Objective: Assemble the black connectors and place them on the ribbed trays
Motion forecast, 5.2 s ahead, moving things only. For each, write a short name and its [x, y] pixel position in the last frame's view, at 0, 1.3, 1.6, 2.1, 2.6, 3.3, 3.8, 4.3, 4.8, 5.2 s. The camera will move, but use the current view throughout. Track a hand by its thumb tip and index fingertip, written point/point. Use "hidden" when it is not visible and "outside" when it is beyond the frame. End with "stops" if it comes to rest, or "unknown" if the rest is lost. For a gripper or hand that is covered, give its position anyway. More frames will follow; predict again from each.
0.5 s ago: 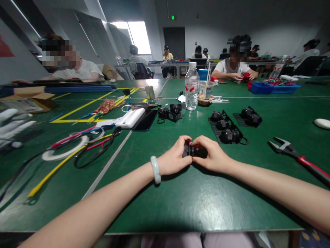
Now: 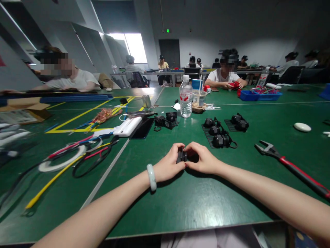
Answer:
black connector: [183, 156] [189, 154] stops
left hand: [184, 164]/[186, 148] [193, 162]/[194, 148] stops
right hand: [187, 165]/[185, 155] [194, 157]/[194, 153] [193, 157]/[194, 153] [193, 157]/[194, 153] [194, 157]/[194, 153] [196, 164]/[195, 153] [196, 166]/[195, 153] [196, 166]/[196, 153] [196, 167]/[194, 152] [194, 165]/[193, 153]

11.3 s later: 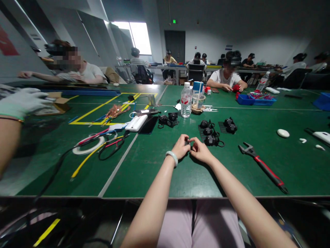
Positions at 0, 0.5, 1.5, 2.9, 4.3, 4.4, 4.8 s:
right hand: [192, 152]/[189, 143] [189, 146]/[190, 139] stops

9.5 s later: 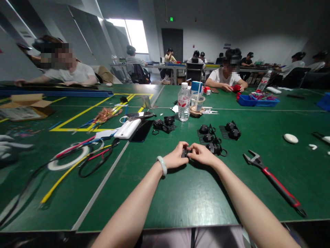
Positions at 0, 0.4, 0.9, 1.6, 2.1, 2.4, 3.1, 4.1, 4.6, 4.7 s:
right hand: [189, 156]/[189, 152] [191, 162]/[189, 150] [191, 161]/[189, 151] [190, 159]/[189, 151] [189, 158]/[189, 151] [190, 157]/[189, 152] [192, 162]/[190, 150] [190, 159]/[189, 151] stops

